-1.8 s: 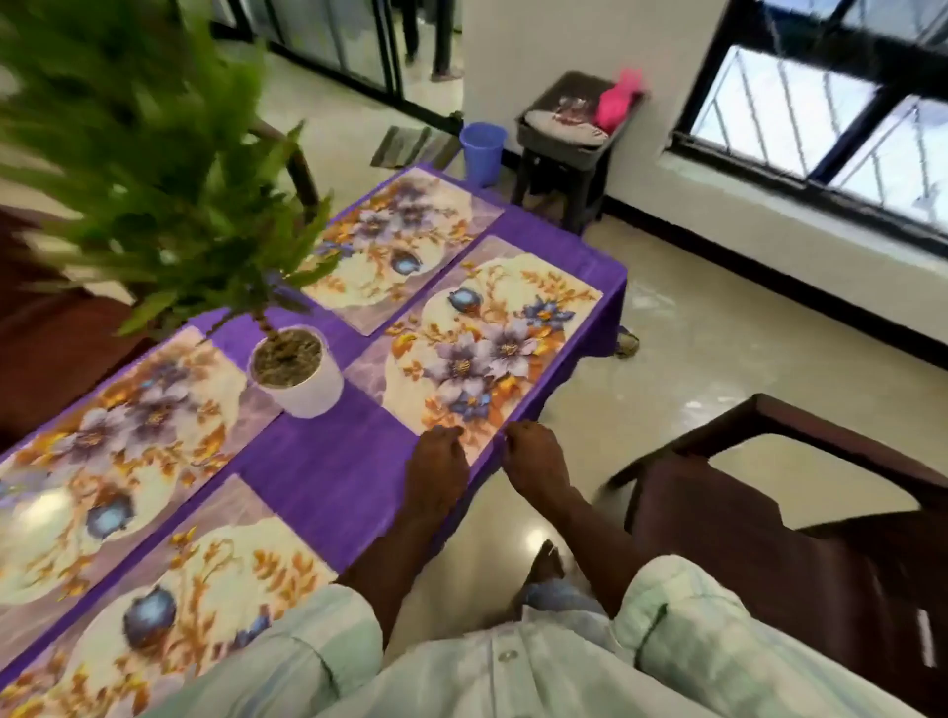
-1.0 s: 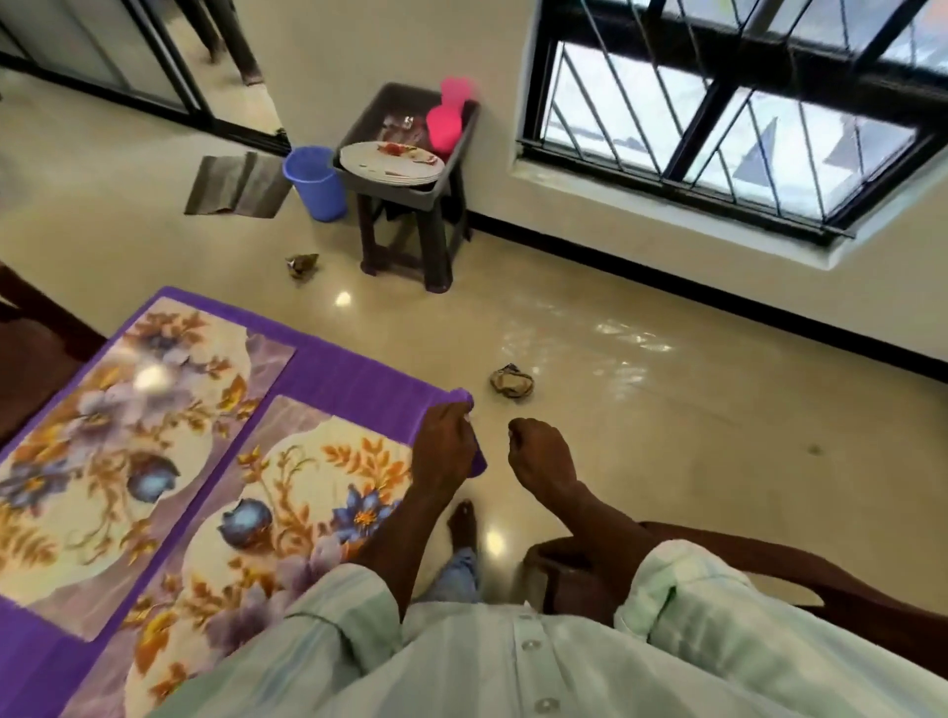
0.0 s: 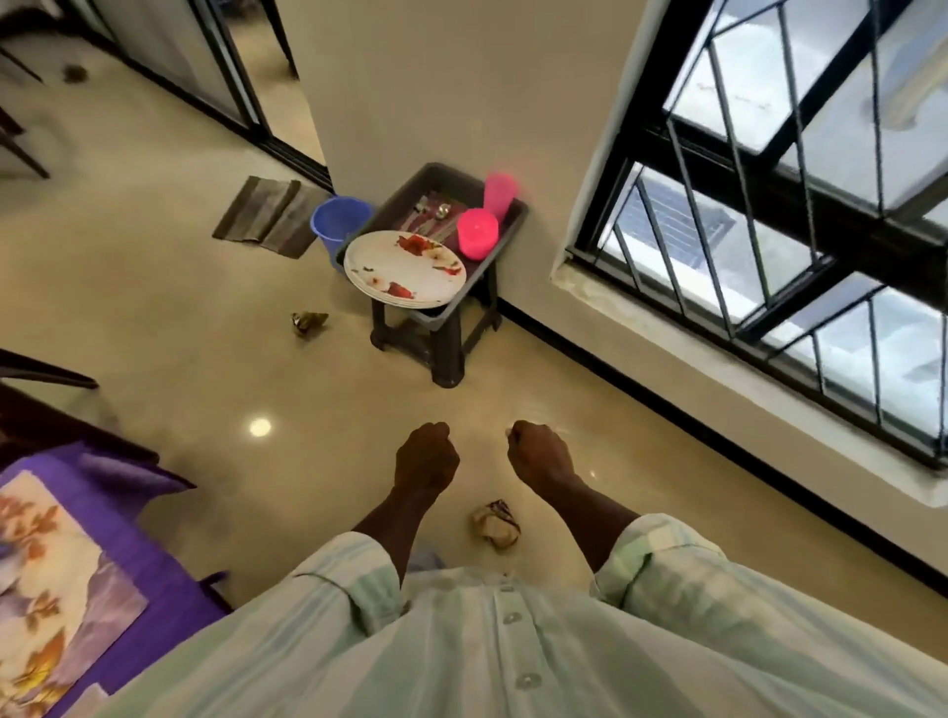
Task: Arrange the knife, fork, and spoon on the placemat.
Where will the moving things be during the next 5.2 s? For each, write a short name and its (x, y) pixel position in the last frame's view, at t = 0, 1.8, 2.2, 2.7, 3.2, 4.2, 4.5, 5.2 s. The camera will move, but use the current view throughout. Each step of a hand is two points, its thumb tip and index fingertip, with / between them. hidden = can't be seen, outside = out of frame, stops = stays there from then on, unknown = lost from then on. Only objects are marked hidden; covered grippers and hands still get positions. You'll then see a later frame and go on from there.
steel table knife: hidden (453, 208) (449, 201) (450, 207) (452, 212) (407, 175) (333, 154) (18, 199)
left hand: (442, 439)/(444, 430) (413, 199)/(416, 204) (412, 198)/(416, 202) (412, 201)/(416, 205) (414, 203)/(417, 207) (392, 166)/(394, 176) (335, 139)/(342, 151) (12, 187)/(16, 182)
right hand: (512, 432)/(517, 443) (441, 209)/(442, 219) (440, 202)/(439, 199) (443, 213)/(446, 206) (442, 210)/(447, 214) (406, 176)/(408, 170) (327, 152)/(331, 151) (20, 165)/(25, 173)

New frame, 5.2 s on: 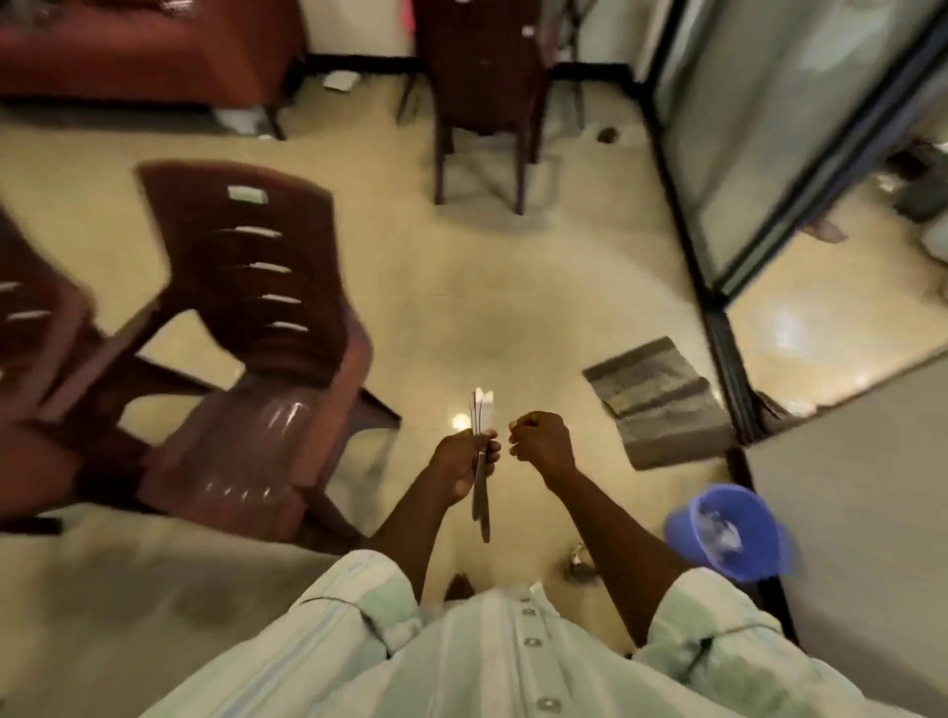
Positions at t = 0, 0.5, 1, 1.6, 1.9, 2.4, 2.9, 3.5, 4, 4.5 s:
steel table knife: (481, 462) (306, 473) (292, 595) outside outside outside outside outside outside outside
left hand: (490, 442)/(496, 441) (300, 466)/(307, 451) (293, 583)/(294, 571) outside outside outside outside outside outside outside
right hand: (516, 430)/(513, 440) (302, 431)/(303, 435) (232, 555)/(232, 561) outside outside outside outside outside outside outside

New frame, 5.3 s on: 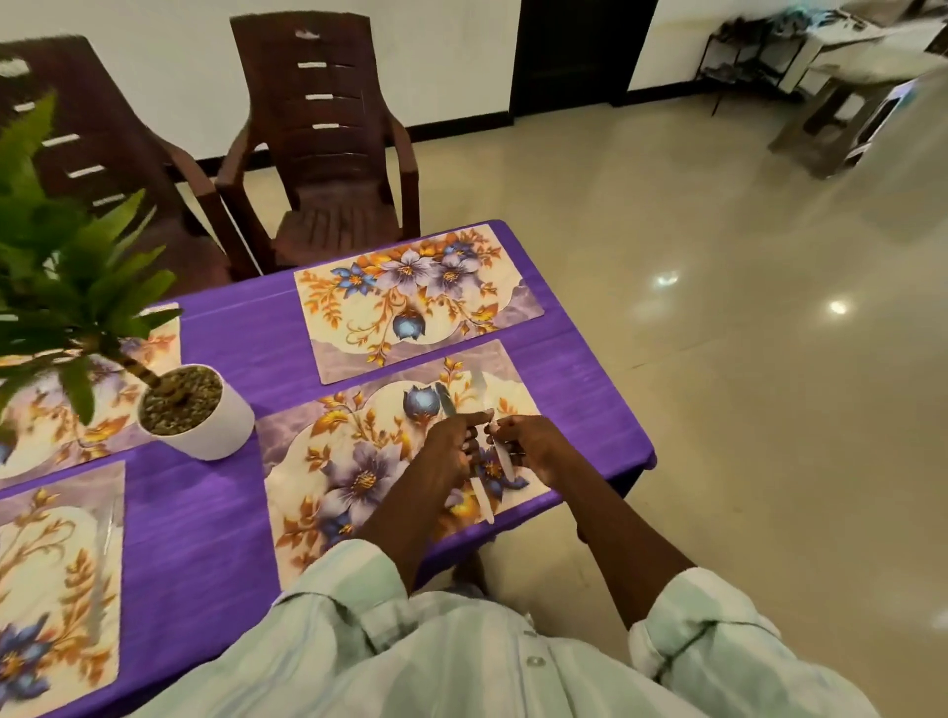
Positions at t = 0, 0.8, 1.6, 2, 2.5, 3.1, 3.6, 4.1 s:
steel table knife: (495, 428) (519, 411) (523, 414) (523, 411) (520, 401) stops
steel table knife: (467, 452) (479, 444) (488, 450) (495, 441) (523, 415) (656, 304) (600, 209) (505, 159)
left hand: (494, 421)/(474, 430) (485, 407)/(482, 409) (491, 414)/(485, 428) (499, 404)/(494, 414) (514, 380)/(516, 385) (653, 300)/(652, 288) (596, 197)/(601, 193) (504, 155)/(510, 146)
right hand: (498, 438)/(490, 436) (523, 415)/(534, 419) (525, 417)/(512, 392) (526, 418)/(513, 392) (539, 411)/(518, 384) (666, 302)/(666, 303) (622, 209)/(617, 213) (517, 161)/(514, 168)

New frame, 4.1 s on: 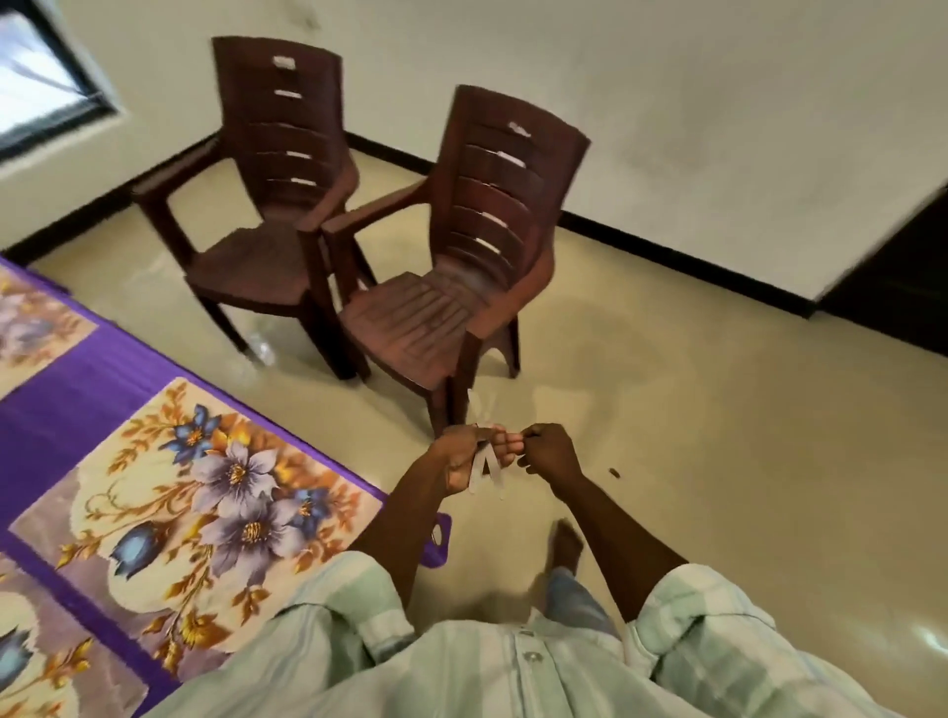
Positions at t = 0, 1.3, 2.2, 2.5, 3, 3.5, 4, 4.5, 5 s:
steel table knife: hidden hidden (117, 420) (114, 423) (145, 446) (125, 437) (125, 437) (119, 442) (119, 442)
steel table knife: (484, 444) (187, 378) (106, 429) (97, 423) (141, 452) (155, 444) (153, 444) (75, 399) outside
left hand: (495, 435)/(508, 433) (188, 375)/(191, 376) (114, 421)/(124, 414) (102, 418)/(107, 411) (124, 455)/(130, 450) (138, 451)/(148, 439) (133, 450)/(145, 440) (63, 413)/(57, 405) outside
right hand: (528, 448)/(518, 452) (237, 354)/(239, 360) (104, 417)/(112, 420) (101, 416)/(98, 418) (141, 440)/(106, 471) (122, 431)/(83, 466) (121, 433)/(73, 470) (60, 397)/(67, 405) outside/(6, 324)

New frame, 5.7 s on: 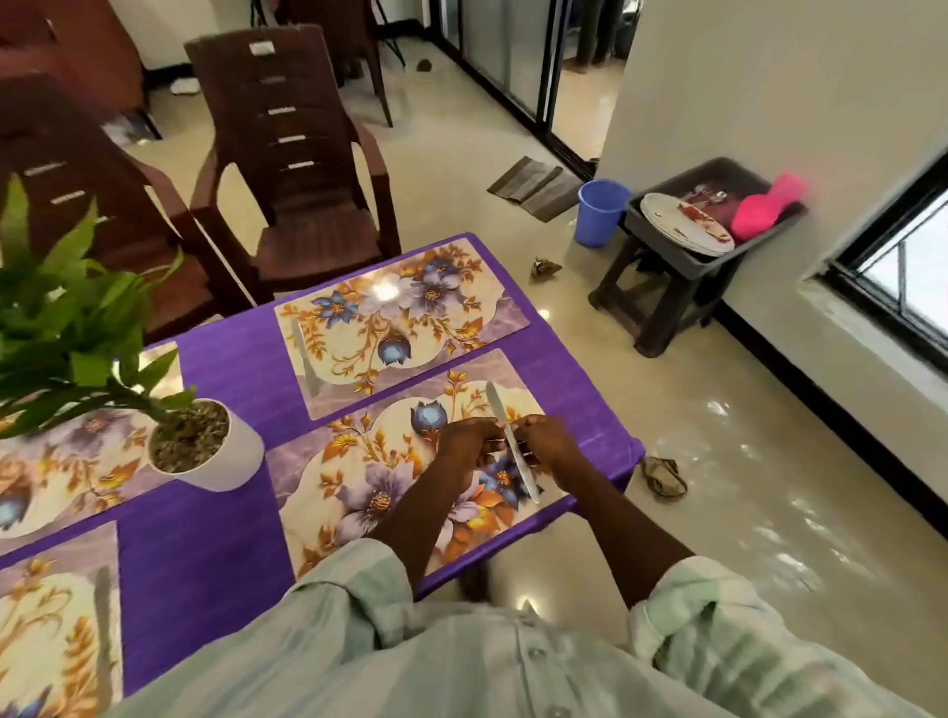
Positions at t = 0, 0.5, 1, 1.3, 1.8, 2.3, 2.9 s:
steel table knife: (512, 441) (526, 416) (550, 415) (545, 416) (539, 415) (540, 419) (537, 405)
left hand: (498, 429)/(501, 424) (502, 408)/(513, 407) (511, 441)/(484, 425) (504, 439)/(486, 429) (500, 439)/(487, 435) (501, 438)/(484, 435) (572, 375)/(560, 364)
right hand: (519, 432)/(507, 437) (523, 414)/(529, 417) (546, 408)/(548, 412) (537, 409)/(549, 415) (539, 427)/(521, 395) (536, 425)/(522, 394) (604, 370)/(595, 366)

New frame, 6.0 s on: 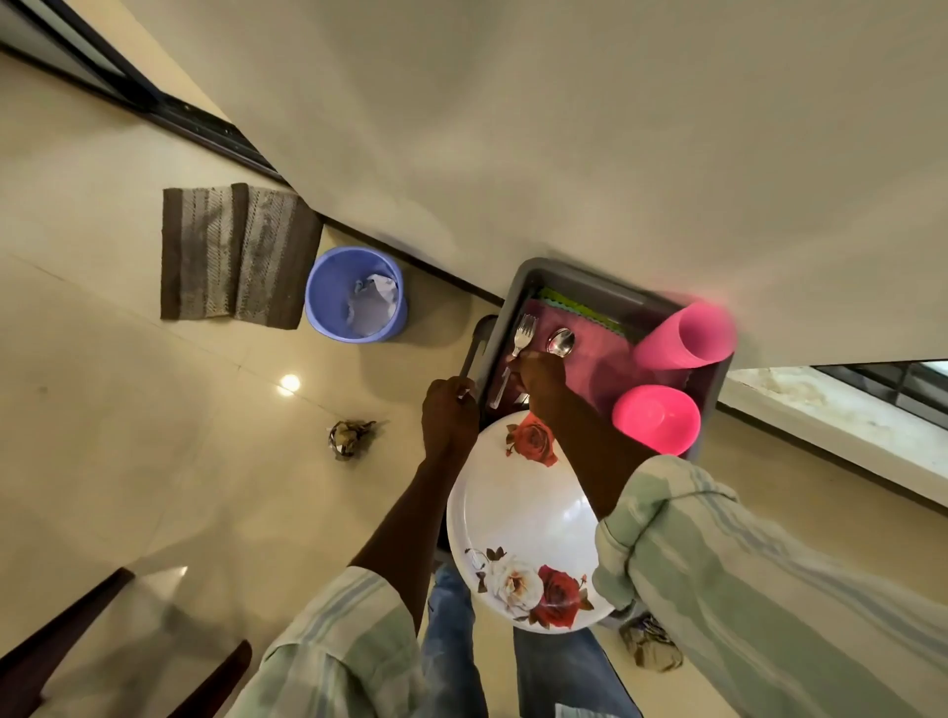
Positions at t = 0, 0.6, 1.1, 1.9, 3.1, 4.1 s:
bunch of steel forks: (512, 357) (533, 489) outside outside outside outside
left hand: (462, 397)/(467, 385) (535, 471)/(542, 476) outside outside outside outside
right hand: (510, 365)/(511, 361) (529, 488)/(531, 484) outside outside outside outside

